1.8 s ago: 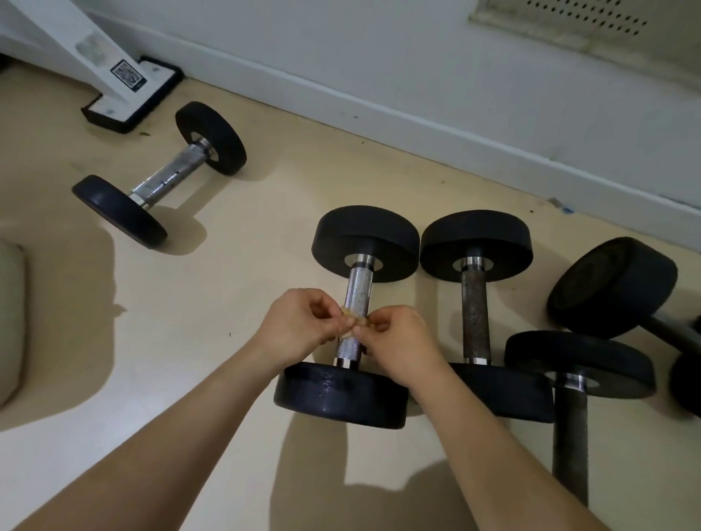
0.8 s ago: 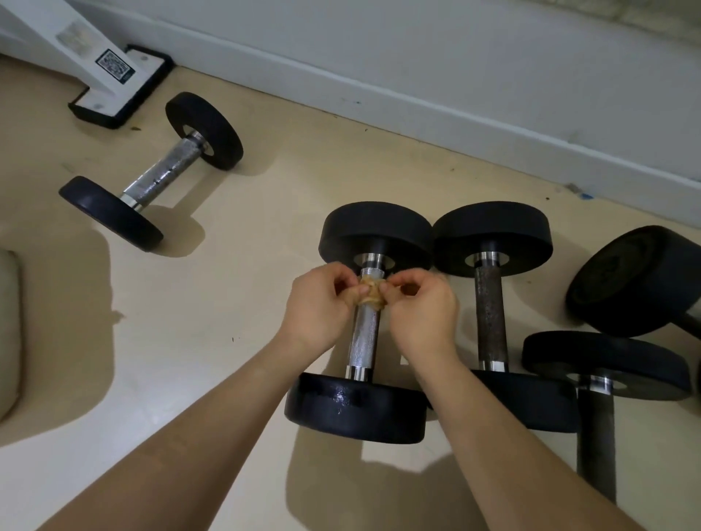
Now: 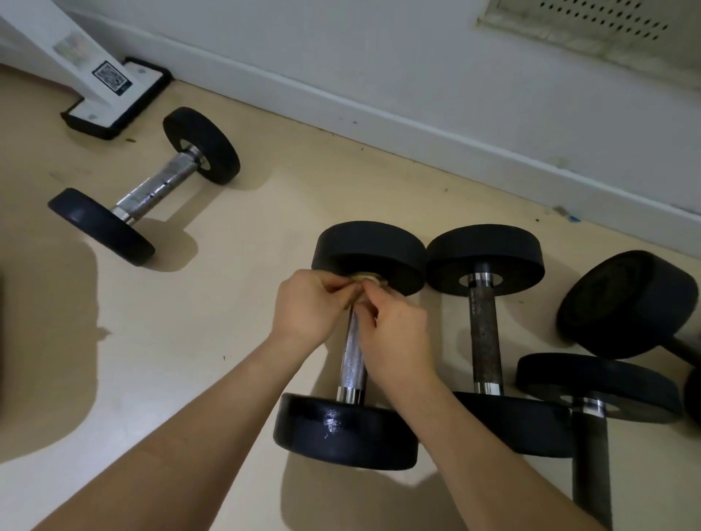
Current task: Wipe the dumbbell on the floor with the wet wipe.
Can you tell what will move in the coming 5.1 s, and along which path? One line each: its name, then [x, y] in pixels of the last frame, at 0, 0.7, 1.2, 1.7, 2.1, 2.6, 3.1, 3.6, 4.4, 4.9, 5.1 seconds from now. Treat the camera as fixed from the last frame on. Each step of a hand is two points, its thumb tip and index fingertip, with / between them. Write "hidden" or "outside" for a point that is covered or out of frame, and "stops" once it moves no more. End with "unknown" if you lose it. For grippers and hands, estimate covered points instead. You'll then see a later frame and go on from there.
yellow-stained wet wipe: [363, 282] [361, 351] [348, 347] [327, 331] [314, 344] [291, 295] [264, 307] [222, 339] [276, 342] [308, 298] [323, 347]
medium black dumbbell with chrome handle: [357, 339] [357, 339] [357, 339] [335, 337] [309, 332] [283, 327] [256, 332] [223, 323] [286, 329] [305, 340] [331, 345]
left hand: [360, 279]/[361, 282] [356, 353]/[352, 361] [353, 389]/[365, 373] [297, 418]/[315, 392] [259, 430]/[247, 374] [240, 409]/[221, 356] [243, 440]/[242, 370] [197, 422]/[184, 362] [295, 472]/[269, 386] [310, 466]/[299, 390] [328, 477]/[333, 409]
right hand: [362, 296]/[357, 277] [365, 349]/[365, 349] [351, 342]/[347, 331] [339, 330]/[327, 332] [317, 333]/[308, 334] [308, 296]/[290, 287] [277, 298]/[263, 292] [236, 349]/[222, 344] [279, 337]/[270, 335] [321, 289]/[306, 290] [333, 340]/[322, 341]

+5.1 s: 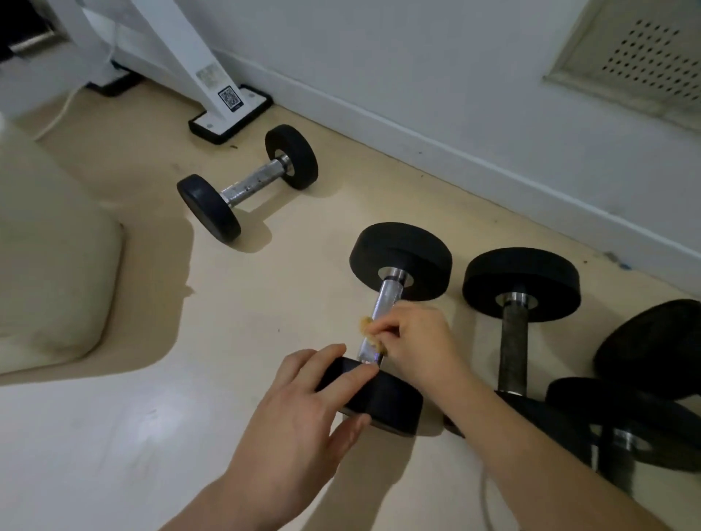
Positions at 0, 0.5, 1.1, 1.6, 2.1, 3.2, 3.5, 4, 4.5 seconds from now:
yellow-stained wet wipe: [369, 330] [404, 307] [358, 330] [342, 308] [351, 325] [415, 318] [411, 308] [397, 298] [391, 328]
medium black dumbbell with chrome handle: [381, 321] [403, 327] [361, 314] [341, 305] [350, 307] [409, 332] stops
left hand: [366, 422]/[376, 371] [378, 431]/[414, 391] [284, 389]/[320, 339] [298, 391]/[320, 334] [330, 410]/[341, 334] [396, 321]/[396, 297] [384, 292]/[390, 298] [375, 277]/[390, 251] [374, 323]/[395, 317]
right hand: [379, 325]/[368, 325] [416, 300]/[405, 297] [359, 332]/[354, 324] [344, 319]/[342, 318] [357, 327]/[350, 323] [424, 316]/[408, 307] [432, 306]/[417, 295] [415, 301]/[401, 309] [378, 329]/[384, 328]

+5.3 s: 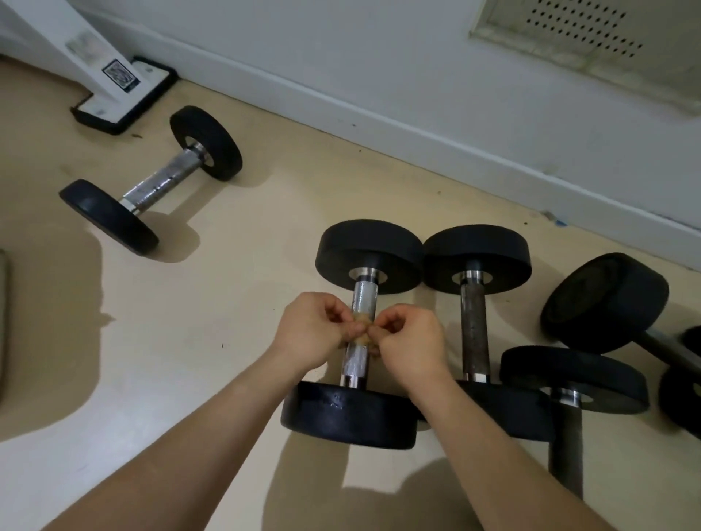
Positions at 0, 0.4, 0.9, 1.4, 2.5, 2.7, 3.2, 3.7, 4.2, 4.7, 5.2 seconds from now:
yellow-stained wet wipe: [363, 331] [366, 324] [362, 306] [351, 374] [346, 362] [359, 330] [330, 313] [284, 268] [161, 256] [183, 262] [235, 261]
left hand: [365, 329]/[354, 328] [369, 332]/[345, 332] [345, 311]/[350, 320] [340, 377]/[337, 377] [339, 365]/[338, 361] [351, 327]/[353, 332] [301, 307]/[308, 315] [256, 239]/[243, 264] [34, 196]/[58, 267] [141, 238]/[179, 245] [141, 245]/[149, 226]
right hand: [370, 329]/[368, 329] [372, 319]/[372, 308] [376, 303]/[365, 300] [359, 377]/[363, 377] [347, 364]/[348, 361] [364, 329]/[359, 330] [375, 320]/[358, 310] [338, 231]/[331, 234] [255, 230]/[244, 237] [158, 264]/[149, 260] [246, 256]/[221, 245]

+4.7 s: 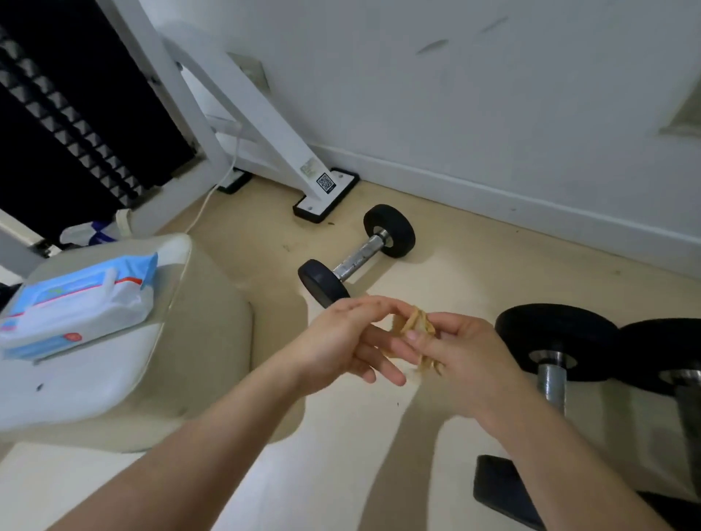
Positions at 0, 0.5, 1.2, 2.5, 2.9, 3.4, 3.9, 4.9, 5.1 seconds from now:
yellow-stained wet wipe: [419, 334] [445, 334] [376, 445] [392, 445] [390, 403] [395, 380] [400, 400] [408, 439] [412, 437]
small black dumbbell with chrome handle: [359, 256] [367, 266] [378, 417] [398, 414] stops
left hand: [393, 313]/[416, 320] [347, 310]/[352, 295] [376, 519]/[391, 466] [393, 447]/[385, 440] [387, 396]/[381, 397] [389, 375]/[388, 382] [397, 403]/[393, 409] [403, 452]/[399, 436] [405, 446]/[407, 431]
right hand: [402, 333]/[396, 330] [450, 331]/[437, 321] [384, 453]/[370, 447] [389, 436]/[388, 430] [397, 388]/[392, 387] [410, 373]/[400, 369] [410, 393]/[406, 393] [417, 411]/[409, 409] [390, 419]/[399, 395]

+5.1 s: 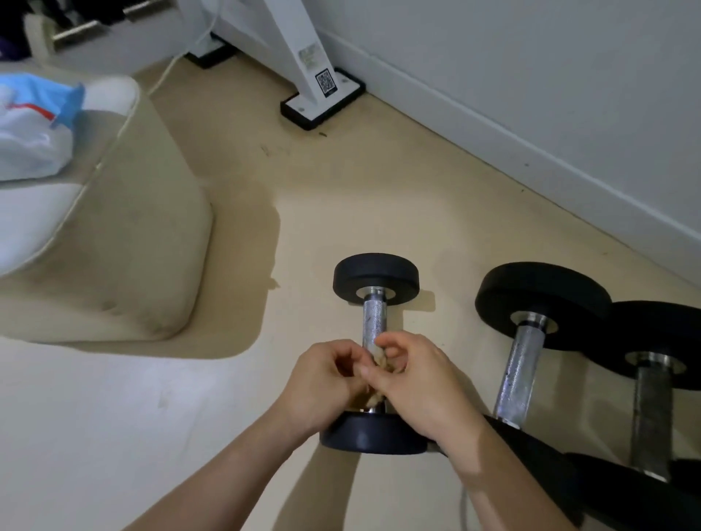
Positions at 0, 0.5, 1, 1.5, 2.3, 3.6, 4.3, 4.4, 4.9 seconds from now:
yellow-stained wet wipe: [378, 376] [371, 369] [372, 379] [372, 318] [373, 299] [361, 335] [369, 292] [369, 296] [366, 298]
left hand: [368, 383]/[374, 369] [372, 351]/[364, 349] [373, 387]/[361, 379] [373, 313]/[378, 305] [365, 300]/[366, 319] [343, 314]/[352, 327] [369, 290]/[370, 298] [365, 301]/[365, 314] [359, 305]/[358, 318]
right hand: [360, 354]/[372, 331] [384, 352]/[380, 356] [378, 358]/[382, 359] [375, 323]/[371, 314] [385, 323]/[375, 286] [380, 349]/[364, 346] [379, 298]/[376, 296] [380, 302]/[375, 299] [382, 303]/[375, 301]

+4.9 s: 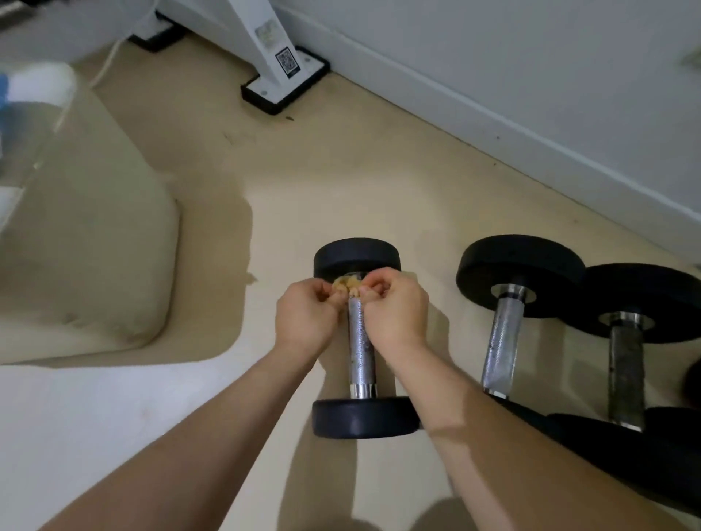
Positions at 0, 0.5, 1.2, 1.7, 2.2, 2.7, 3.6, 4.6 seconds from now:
yellow-stained wet wipe: [347, 285] [361, 302] [303, 293] [287, 349] [337, 385] [351, 289] [363, 324] [391, 334]
small black dumbbell with chrome handle: [360, 336] [355, 337] [295, 337] [293, 339] [354, 336] [352, 336] [359, 337] [359, 337]
left hand: [340, 292]/[340, 305] [354, 320]/[367, 315] [309, 421]/[292, 364] [320, 439]/[274, 356] [358, 443]/[362, 401] [341, 435]/[351, 395] [354, 318]/[349, 326] [367, 329]/[368, 324]
right hand: [363, 288]/[356, 287] [360, 304]/[351, 310] [315, 294]/[300, 284] [299, 346]/[281, 348] [342, 361]/[332, 367] [363, 289]/[350, 287] [373, 300]/[342, 311] [404, 300]/[396, 298]

